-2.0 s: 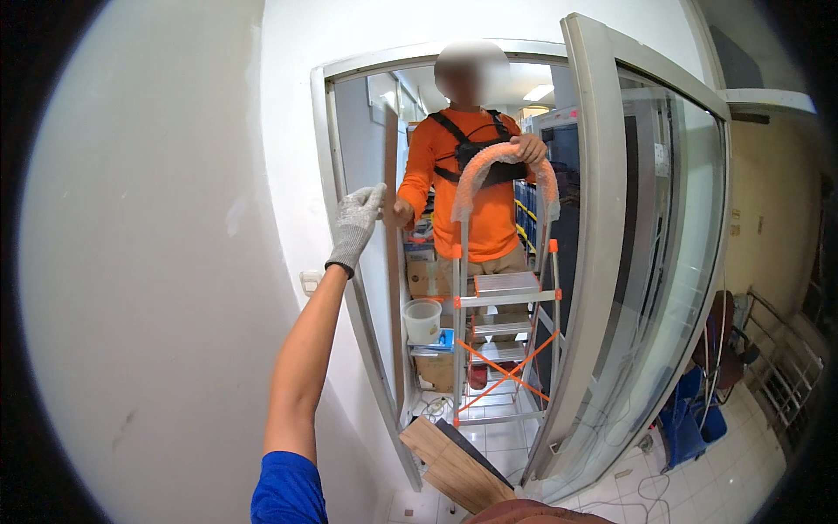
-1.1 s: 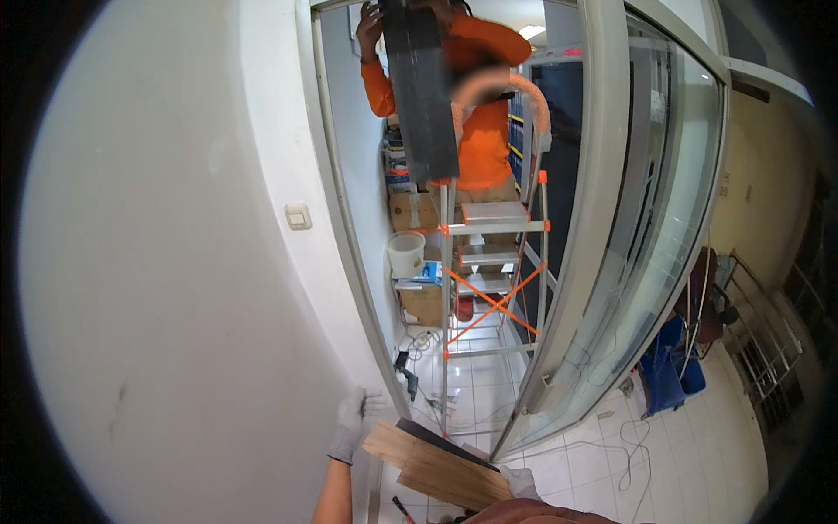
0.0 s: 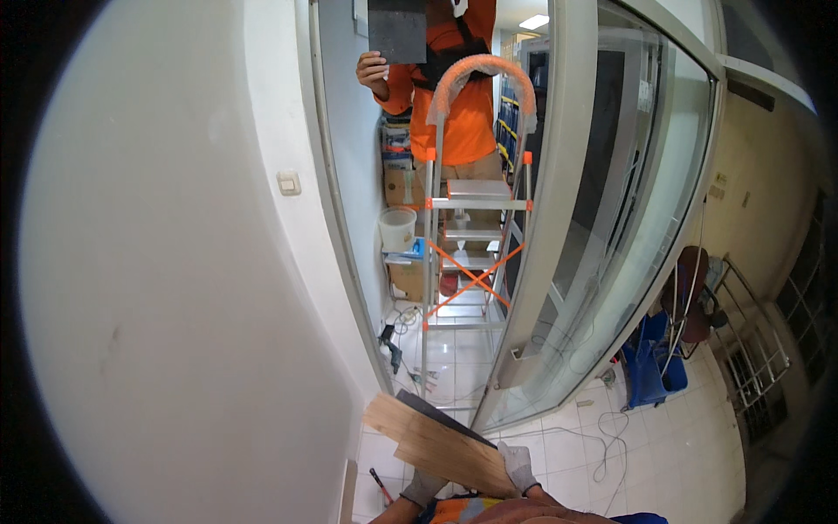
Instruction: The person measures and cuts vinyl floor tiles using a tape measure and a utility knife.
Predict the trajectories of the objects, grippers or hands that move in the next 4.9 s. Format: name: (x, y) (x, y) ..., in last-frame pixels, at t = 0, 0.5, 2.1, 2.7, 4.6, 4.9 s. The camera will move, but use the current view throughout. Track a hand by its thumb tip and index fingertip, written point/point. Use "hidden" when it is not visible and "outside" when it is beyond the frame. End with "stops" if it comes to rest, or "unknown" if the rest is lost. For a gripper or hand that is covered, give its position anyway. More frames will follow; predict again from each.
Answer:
wide wood-grain vinyl plank with black backing: (397, 26) hidden (412, 223) (459, 437) outside outside
narrow wood-grain vinyl strip with black backing: (435, 439) (420, 421) outside outside outside outside
black-backed vinyl strip: (443, 417) (432, 395) outside outside outside outside
left hand: (460, 460)/(450, 443) (419, 447)/(429, 433) outside outside outside outside
right hand: (500, 446)/(500, 458) (497, 427)/(504, 446) (406, 219)/(419, 206) (460, 428)/(465, 420) (456, 521)/(448, 522) (426, 489)/(418, 486)

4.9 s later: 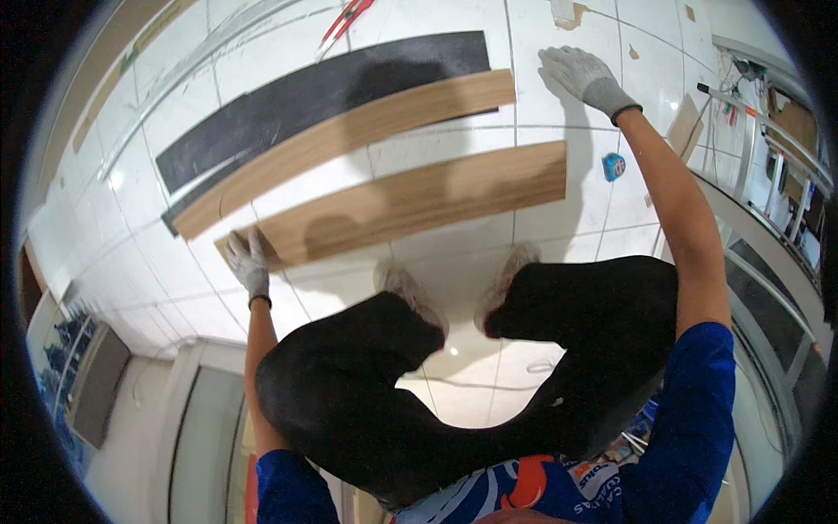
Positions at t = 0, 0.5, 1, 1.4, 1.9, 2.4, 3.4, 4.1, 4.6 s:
wide wood-grain vinyl plank with black backing: (399, 206) (402, 201) (402, 201) (373, 209) (373, 210) (385, 216) (378, 245) stops
narrow wood-grain vinyl strip with black backing: (334, 135) (334, 135) (334, 135) (334, 135) (334, 135) (334, 135) (300, 151) (314, 206) (333, 192)
long black-backed vinyl strip: (216, 178) (216, 178) (216, 178) (216, 178) (216, 178) (216, 178) (229, 165) (245, 211) (268, 191)
left hand: (247, 239)/(227, 240) (238, 238)/(224, 243) (245, 245)/(223, 249) (233, 273)/(228, 279) (220, 276)/(229, 274) (237, 249)/(222, 257) (309, 174)/(277, 146) (274, 248)/(298, 237) (283, 233)/(298, 232)
right hand: (540, 67)/(539, 49) (596, 112)/(604, 96) (595, 167)/(606, 142) (556, 169)/(574, 147) (560, 146)/(554, 147) (553, 143)/(573, 126) (465, 129)/(467, 86) (484, 194)/(479, 180) (485, 186)/(478, 144)

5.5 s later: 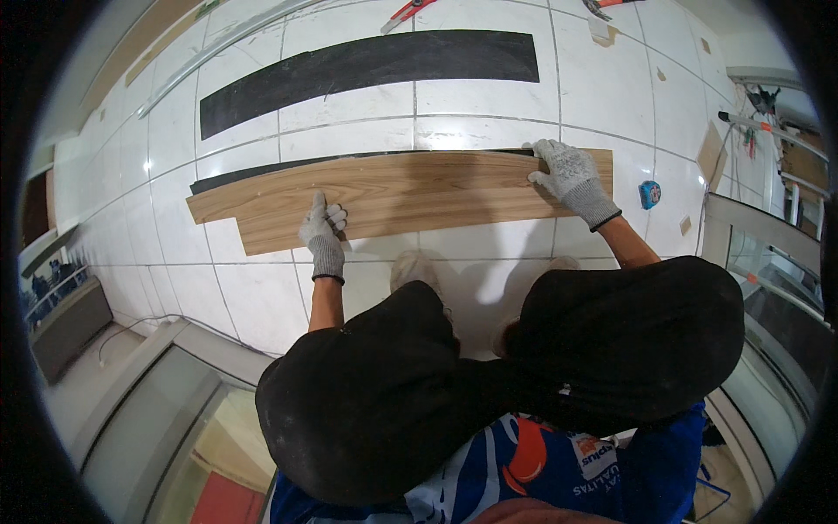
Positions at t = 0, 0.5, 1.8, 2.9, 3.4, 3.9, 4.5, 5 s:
narrow wood-grain vinyl strip with black backing: (373, 177) (365, 177) (365, 194) (375, 194) (383, 205) (381, 204) (385, 200) (373, 207)
long black-backed vinyl strip: (354, 156) (375, 156) (391, 188) (388, 187) (402, 184) (384, 154) (413, 103) (405, 73)
left hand: (318, 193)/(325, 205) (319, 191)/(328, 200) (359, 184)/(347, 186) (419, 191)/(360, 187) (416, 211)/(399, 201) (418, 219)/(409, 207) (424, 231)/(415, 202) (417, 243)/(414, 215)
right hand: (535, 175)/(541, 153) (536, 186)/(540, 170) (493, 189)/(490, 166) (488, 195)/(492, 184) (487, 166)/(492, 156) (490, 133)/(502, 127) (520, 98)/(546, 110) (546, 79)/(567, 101)

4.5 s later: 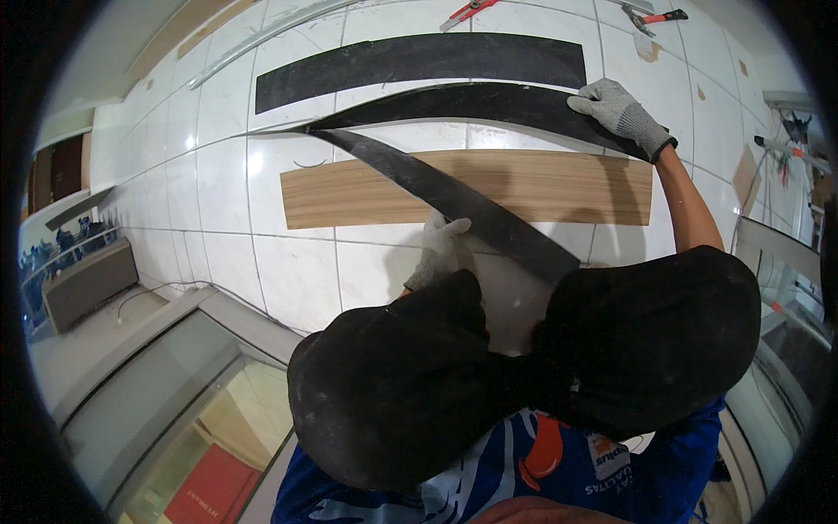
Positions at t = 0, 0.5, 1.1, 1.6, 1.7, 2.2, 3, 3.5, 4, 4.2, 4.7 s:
narrow wood-grain vinyl strip with black backing: (432, 190) (419, 195) (417, 179) (430, 140) (429, 139) (438, 91) (447, 90) (452, 90) (429, 102) (445, 85) (463, 95)
long black-backed vinyl strip: (465, 101) (458, 72) (469, 63) stops
left hand: (468, 222)/(461, 194) (459, 234)/(459, 208) (451, 207)/(461, 196) (450, 151)/(464, 146) (444, 149)/(459, 142) (429, 147)/(443, 132) (399, 119)/(382, 101) (416, 138)/(400, 107) (397, 110)/(361, 81) (389, 90)/(368, 58) (396, 104)/(386, 77)
right hand: (568, 102)/(591, 116) (592, 87)/(611, 110) (594, 127)/(598, 80) (538, 196)/(539, 134) (542, 201)/(541, 147) (628, 112)/(634, 100) (602, 161)/(617, 116) (607, 148)/(622, 117) (621, 162)/(616, 148) (626, 137)/(624, 132) (655, 128)/(662, 121)

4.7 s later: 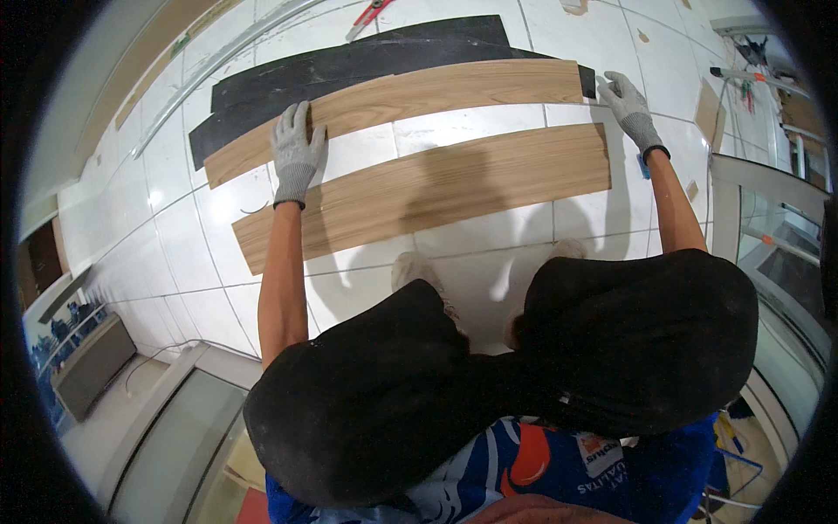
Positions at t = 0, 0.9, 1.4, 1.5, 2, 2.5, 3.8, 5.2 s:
red utility knife: (371, 16) (371, 16) (371, 16) (371, 16) (371, 16) (371, 9) (516, 199) (601, 187)
blue tape measure: (644, 165) (644, 165) (644, 165) (644, 165) (644, 165) (644, 165) (488, 207) (587, 192)
left hand: (323, 126)/(307, 102) (363, 205)/(346, 182) (251, 204)/(237, 203) (249, 207)/(236, 206) (249, 208)/(236, 209) (245, 213)/(234, 214) (474, 216)/(466, 178) (240, 241)/(244, 248)
right hand: (603, 85)/(610, 76) (601, 139)/(607, 115) (581, 124)/(587, 109) (579, 89)/(584, 76) outside (388, 13)/(383, 9) (490, 194)/(497, 201) (583, 199)/(593, 178)

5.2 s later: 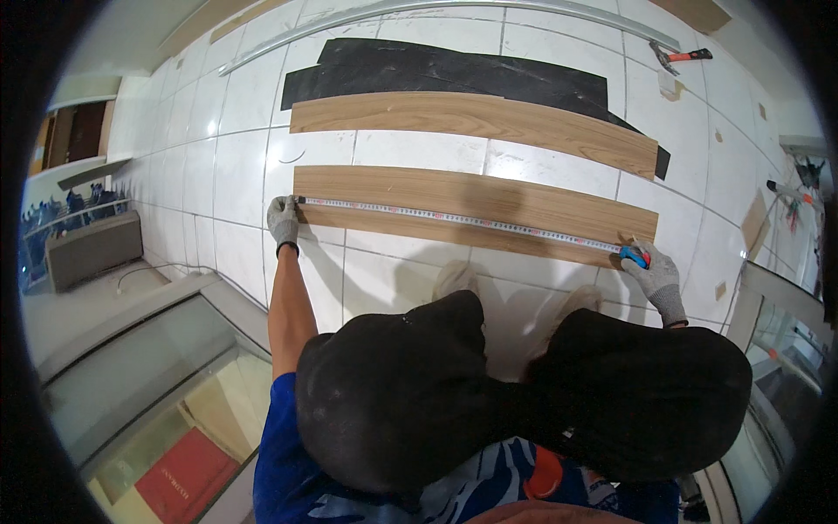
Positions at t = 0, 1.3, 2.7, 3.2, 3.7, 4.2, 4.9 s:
red utility knife: (644, 257) (699, 275) (583, 252) (582, 247) hidden hidden hidden
blue tape measure: (634, 255) (694, 267) stops
left hand: (293, 194)/(294, 202) (333, 179)/(321, 174) (564, 265)/(573, 236) stops
right hand: (626, 263)/(638, 248) (688, 268)/(706, 259) (582, 254)/(586, 264) (577, 251)/(581, 260) (578, 250)/(581, 259) (577, 253)/(582, 261) (575, 257)/(579, 261)

